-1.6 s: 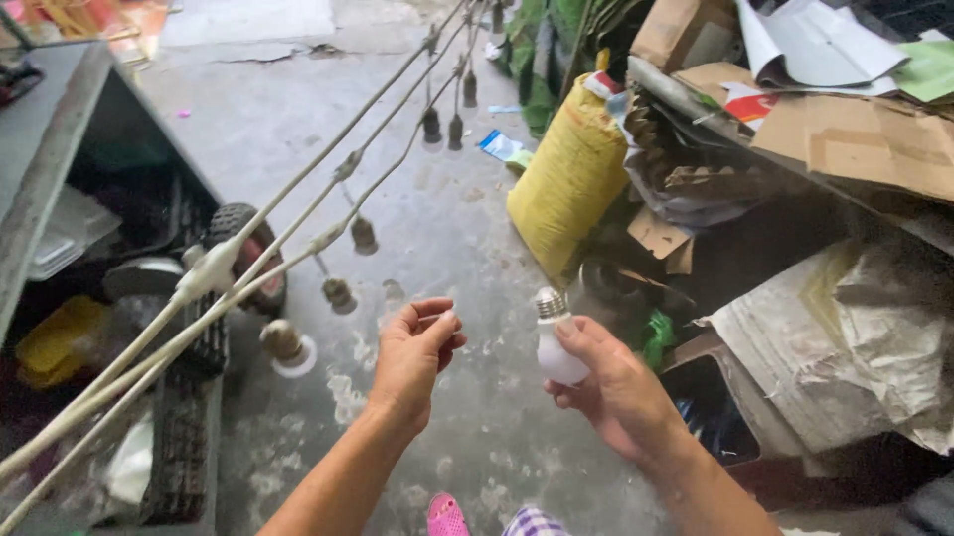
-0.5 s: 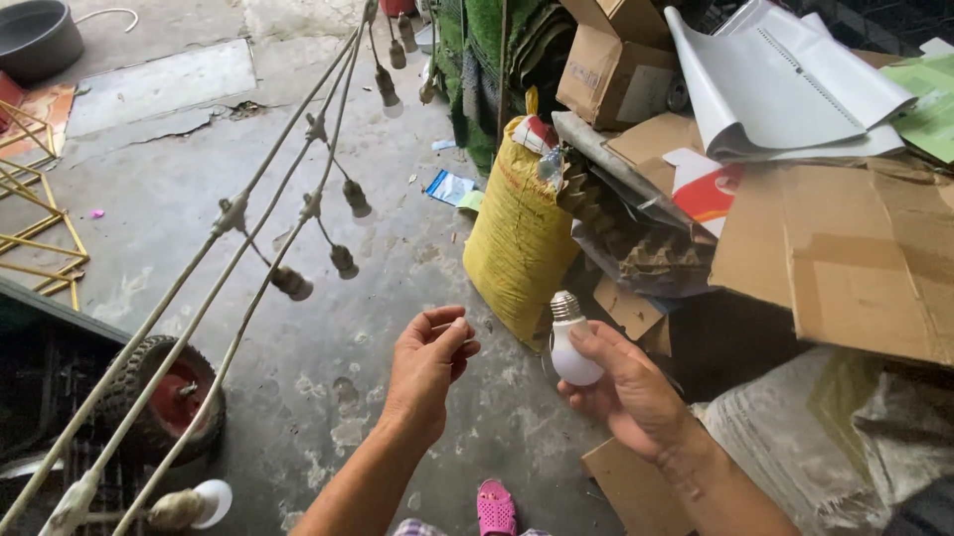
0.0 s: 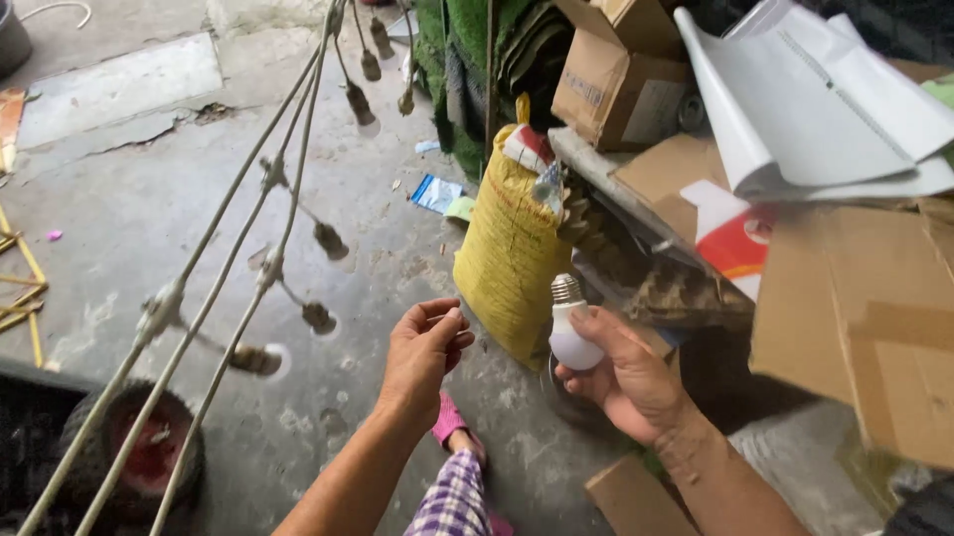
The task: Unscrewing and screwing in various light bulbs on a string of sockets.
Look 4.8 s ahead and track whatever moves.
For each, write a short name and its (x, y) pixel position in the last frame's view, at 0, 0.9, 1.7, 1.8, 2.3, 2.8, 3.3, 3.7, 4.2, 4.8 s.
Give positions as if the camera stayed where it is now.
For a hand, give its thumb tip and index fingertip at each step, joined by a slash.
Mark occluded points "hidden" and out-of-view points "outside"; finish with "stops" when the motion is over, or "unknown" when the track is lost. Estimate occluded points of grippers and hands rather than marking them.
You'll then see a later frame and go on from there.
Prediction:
white light bulb: (574, 329) (480, 102) (468, 63) (464, 70) (458, 94) (456, 74) (451, 48) (447, 38) (459, 75) (439, 39)
beige bulb socket: (358, 101) (358, 101) (390, 107) (395, 110) (433, 84) (437, 79) (436, 62) (435, 67) (433, 64) (427, 71)
left hand: (454, 310)/(456, 305) (419, 114)/(416, 114) (409, 102)/(391, 102) (415, 106)/(402, 108) (423, 70)/(435, 88) (424, 62)/(436, 82) (425, 49)/(437, 71) (427, 50)/(433, 75) (426, 49)/(431, 69) (420, 46)/(427, 79)
right hand: (583, 314)/(567, 321) (485, 79)/(475, 98) (468, 46)/(462, 68) (463, 54)/(459, 76) (446, 81)/(453, 96) (439, 75)/(453, 73) (437, 66)/(445, 32) (443, 56)/(433, 23) (453, 52)/(447, 75) (433, 58)/(425, 25)

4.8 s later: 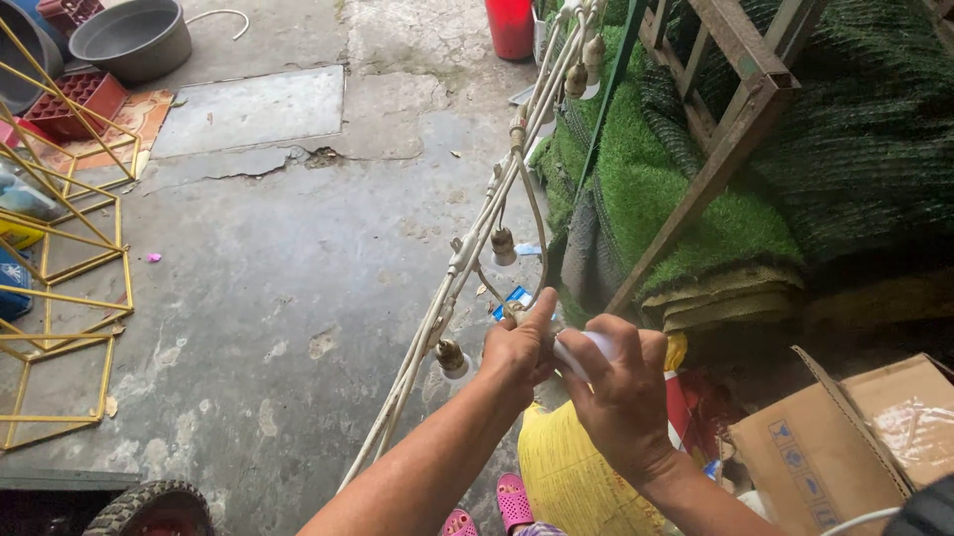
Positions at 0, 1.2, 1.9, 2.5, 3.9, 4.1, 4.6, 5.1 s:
white light bulb: (581, 351) (576, 350) (573, 351) (583, 360) (585, 360) (592, 362) (582, 357) (561, 367)
beige bulb socket: (549, 331) (540, 330) (543, 321) (545, 323) (556, 322) (558, 323) (554, 322) (524, 325)
left hand: (547, 294)/(546, 317) (536, 307)/(540, 307) (540, 299)/(542, 305) (549, 305)/(550, 302) (553, 303)/(557, 305) (554, 301)/(558, 304) (550, 304)/(551, 307) (535, 321)/(535, 322)
right hand: (566, 368)/(566, 335) (565, 349)/(571, 341) (558, 364)/(578, 323) (605, 325)/(572, 365) (601, 340)/(595, 349) (615, 328)/(590, 352) (592, 327)/(576, 342) (559, 338)/(551, 350)

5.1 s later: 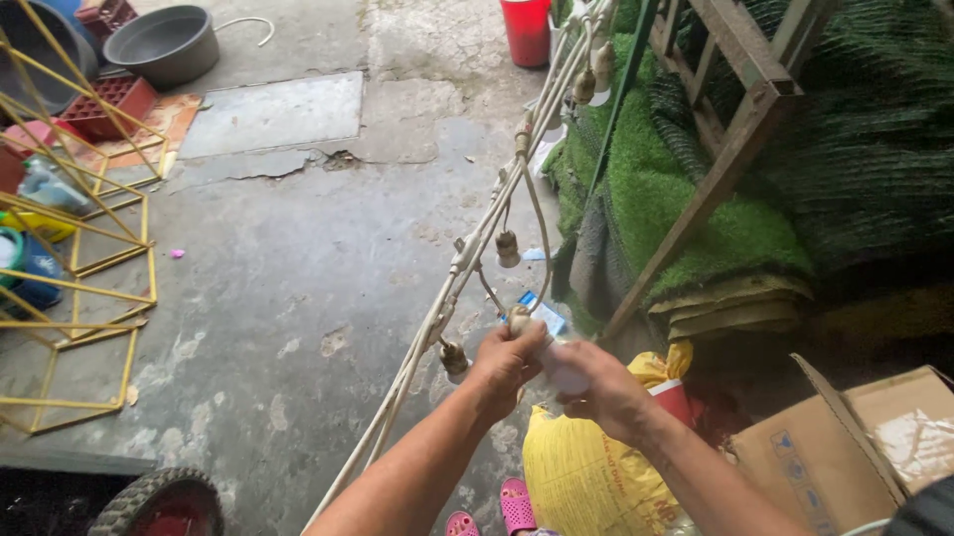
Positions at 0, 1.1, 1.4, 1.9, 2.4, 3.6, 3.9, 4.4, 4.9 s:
white light bulb: (563, 371) (477, 365) stops
beige bulb socket: (526, 328) (472, 353) stops
left hand: (540, 324)/(540, 325) outside outside outside outside outside outside outside outside
right hand: (563, 342)/(555, 354) (486, 364)/(498, 319) (474, 412)/(478, 381) outside outside outside outside outside outside

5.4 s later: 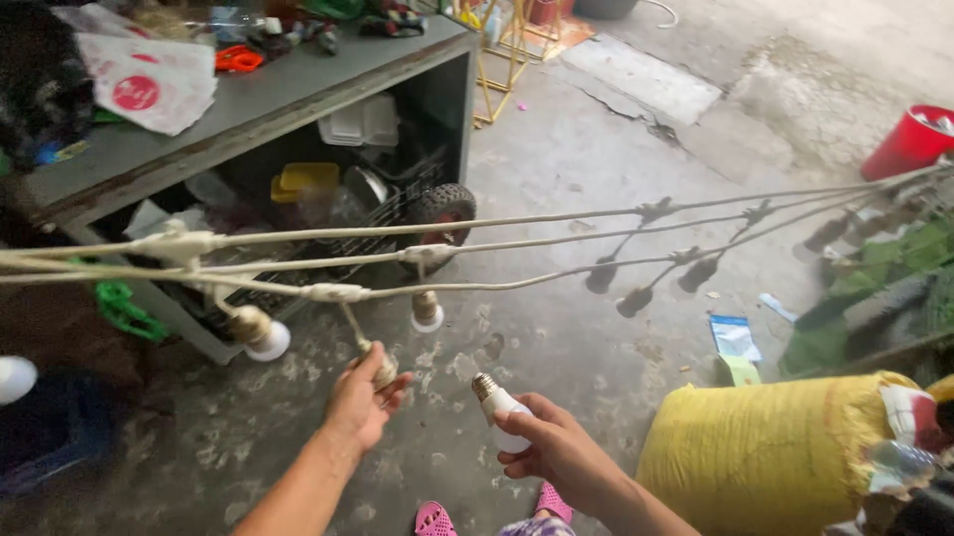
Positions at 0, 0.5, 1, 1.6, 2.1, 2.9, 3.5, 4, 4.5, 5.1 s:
white light bulb: (505, 415) (585, 385) (708, 404) (841, 409) outside outside outside outside outside outside
beige bulb socket: (380, 368) (311, 311) hidden hidden hidden hidden hidden hidden hidden hidden
left hand: (377, 346)/(385, 358) (414, 356)/(418, 367) (587, 371)/(581, 375) (725, 363)/(716, 370) (855, 332)/(843, 341) outside outside outside outside outside
right hand: (505, 414)/(497, 410) (591, 384)/(577, 383) (719, 401)/(697, 405) (863, 405)/(837, 411) outside outside outside outside outside outside

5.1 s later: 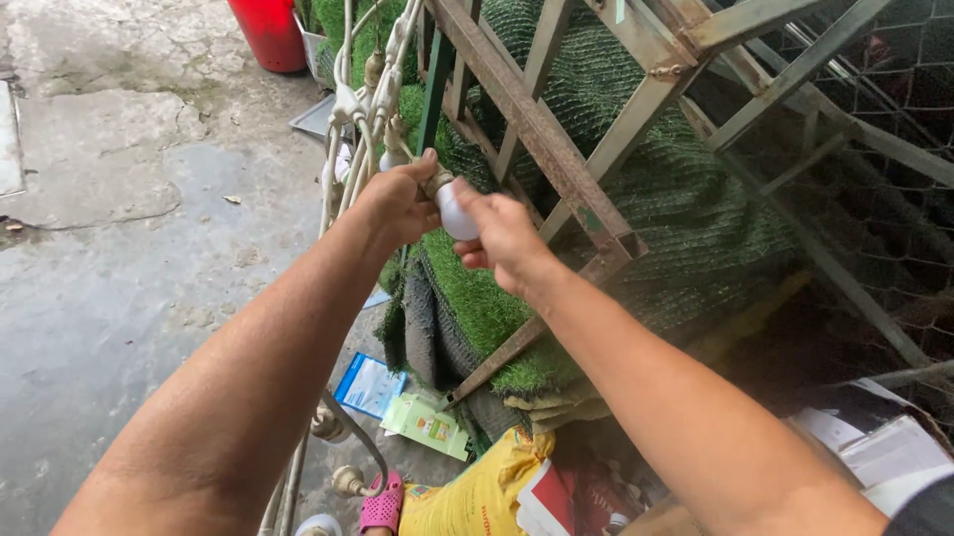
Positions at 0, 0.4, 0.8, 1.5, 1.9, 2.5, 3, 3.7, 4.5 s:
white light bulb: (459, 211) (471, 198) (473, 201) (477, 202) (471, 201) (473, 193) (468, 204) (476, 203) (484, 210)
beige bulb socket: (435, 180) (438, 175) (441, 177) (446, 174) (444, 173) (445, 169) (443, 172) (452, 175) (457, 180)
left hand: (429, 149)/(441, 167) (427, 144)/(441, 163) (430, 143)/(441, 161) (434, 142)/(445, 157) (432, 142)/(442, 156) (433, 137)/(447, 154) (439, 139)/(447, 155) (442, 141)/(453, 156) (449, 152)/(456, 162)
right hand: (456, 192)/(464, 203) (469, 187)/(482, 188) (460, 193)/(484, 200) (500, 182)/(470, 212) (475, 192)/(483, 200) (473, 194)/(485, 198) (482, 192)/(475, 201) (498, 177)/(476, 205) (511, 179)/(472, 212)

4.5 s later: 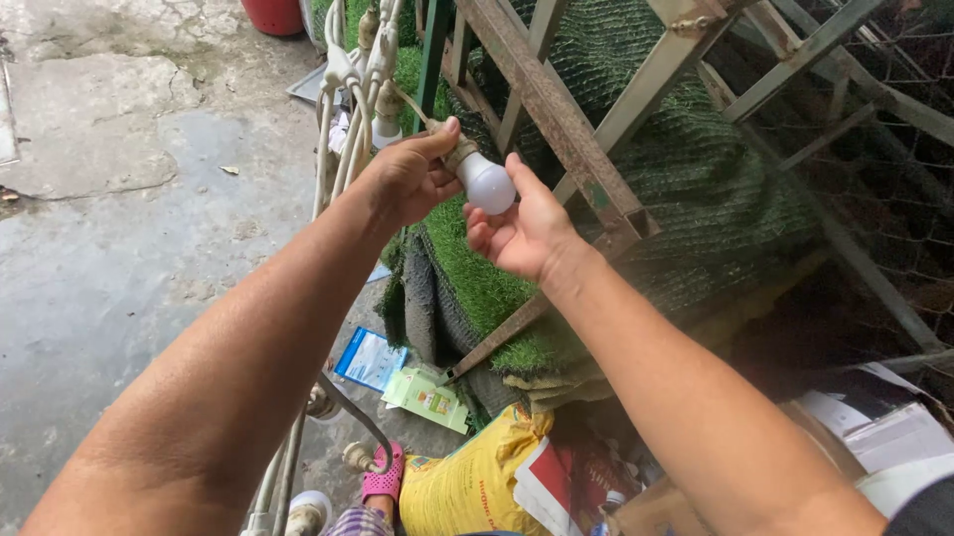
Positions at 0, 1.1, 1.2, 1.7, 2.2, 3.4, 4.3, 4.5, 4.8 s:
white light bulb: (487, 185) (411, 169) (411, 169) (411, 169) hidden hidden hidden hidden hidden
beige bulb socket: (459, 152) (465, 227) (465, 227) hidden hidden hidden hidden hidden hidden
left hand: (451, 121)/(458, 132) (460, 300)/(452, 267) (433, 408)/(426, 346) outside unknown
right hand: (516, 152)/(474, 187) (545, 345)/(547, 363) (528, 351)/(530, 365) (441, 498)/(438, 511) outside outside outside outside outside

